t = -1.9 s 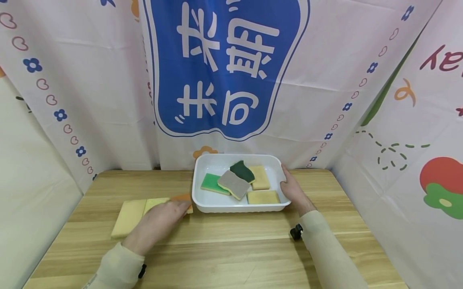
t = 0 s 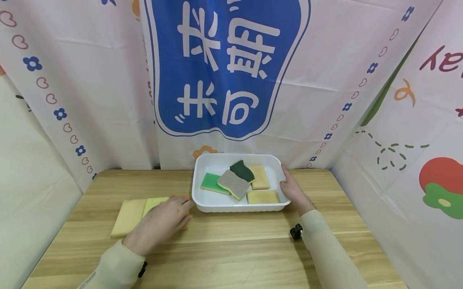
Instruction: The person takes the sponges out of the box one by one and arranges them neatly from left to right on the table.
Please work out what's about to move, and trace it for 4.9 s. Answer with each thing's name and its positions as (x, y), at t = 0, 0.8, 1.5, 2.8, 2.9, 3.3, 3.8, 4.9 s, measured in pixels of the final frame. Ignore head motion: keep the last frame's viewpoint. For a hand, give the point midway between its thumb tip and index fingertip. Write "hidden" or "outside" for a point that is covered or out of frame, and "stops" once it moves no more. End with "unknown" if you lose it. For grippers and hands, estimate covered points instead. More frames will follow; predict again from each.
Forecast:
left hand: (185, 212) (210, 197) (227, 189) (232, 183) (232, 183) (232, 183) (232, 185) (224, 188)

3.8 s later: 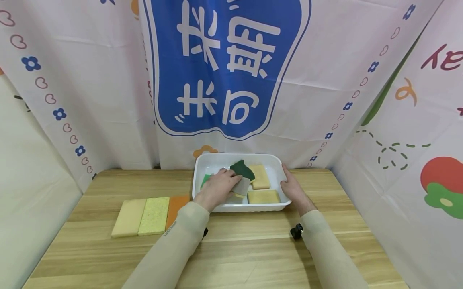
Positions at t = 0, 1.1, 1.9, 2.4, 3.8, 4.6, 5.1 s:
gray-topped wavy sponge: (239, 187) (231, 188) (225, 201) (224, 212) (221, 228) (221, 226) (215, 226)
left hand: (232, 185) (224, 188) (217, 202) (216, 214) (211, 229) (211, 228) (214, 221)

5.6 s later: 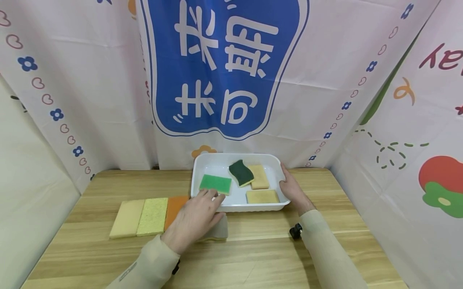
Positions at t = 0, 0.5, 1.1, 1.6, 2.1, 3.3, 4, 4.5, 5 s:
bright green-topped sponge: (215, 184) (215, 184) (221, 184) (222, 185) (222, 185) (221, 191) (222, 193) (223, 187) (227, 185)
left hand: (218, 206) (219, 196) (219, 189) (217, 187) (217, 189) (214, 193) (214, 194) (216, 190) (219, 189)

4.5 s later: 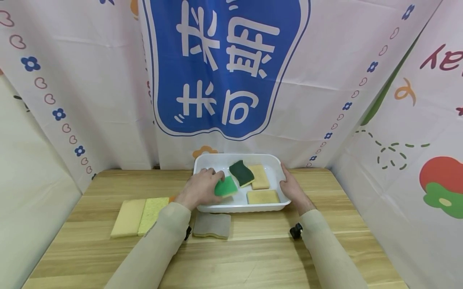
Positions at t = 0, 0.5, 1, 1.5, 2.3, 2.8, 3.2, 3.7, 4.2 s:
bright green-topped sponge: (224, 187) (228, 185) (238, 194) (247, 206) (255, 228) (257, 236) (257, 238) (256, 235) (250, 230)
left hand: (216, 190) (220, 189) (230, 196) (238, 207) (246, 227) (248, 236) (247, 238) (246, 235) (257, 250)

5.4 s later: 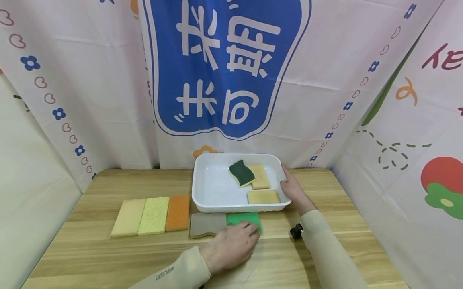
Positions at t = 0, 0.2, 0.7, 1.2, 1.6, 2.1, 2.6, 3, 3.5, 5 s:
left hand: (250, 240) (250, 236) (235, 217) (215, 209) (211, 209) (207, 211) stops

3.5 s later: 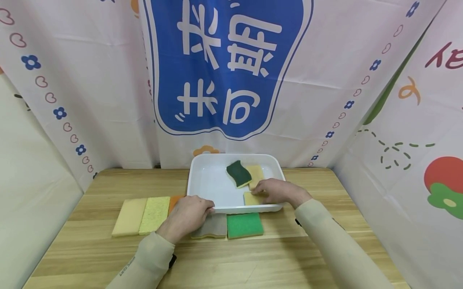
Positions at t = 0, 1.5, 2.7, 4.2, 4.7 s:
yellow rectangular sponge: (255, 198) (256, 197) (261, 190) (272, 218) (275, 224)
right hand: (250, 198) (251, 198) (256, 191) (267, 218) (271, 224)

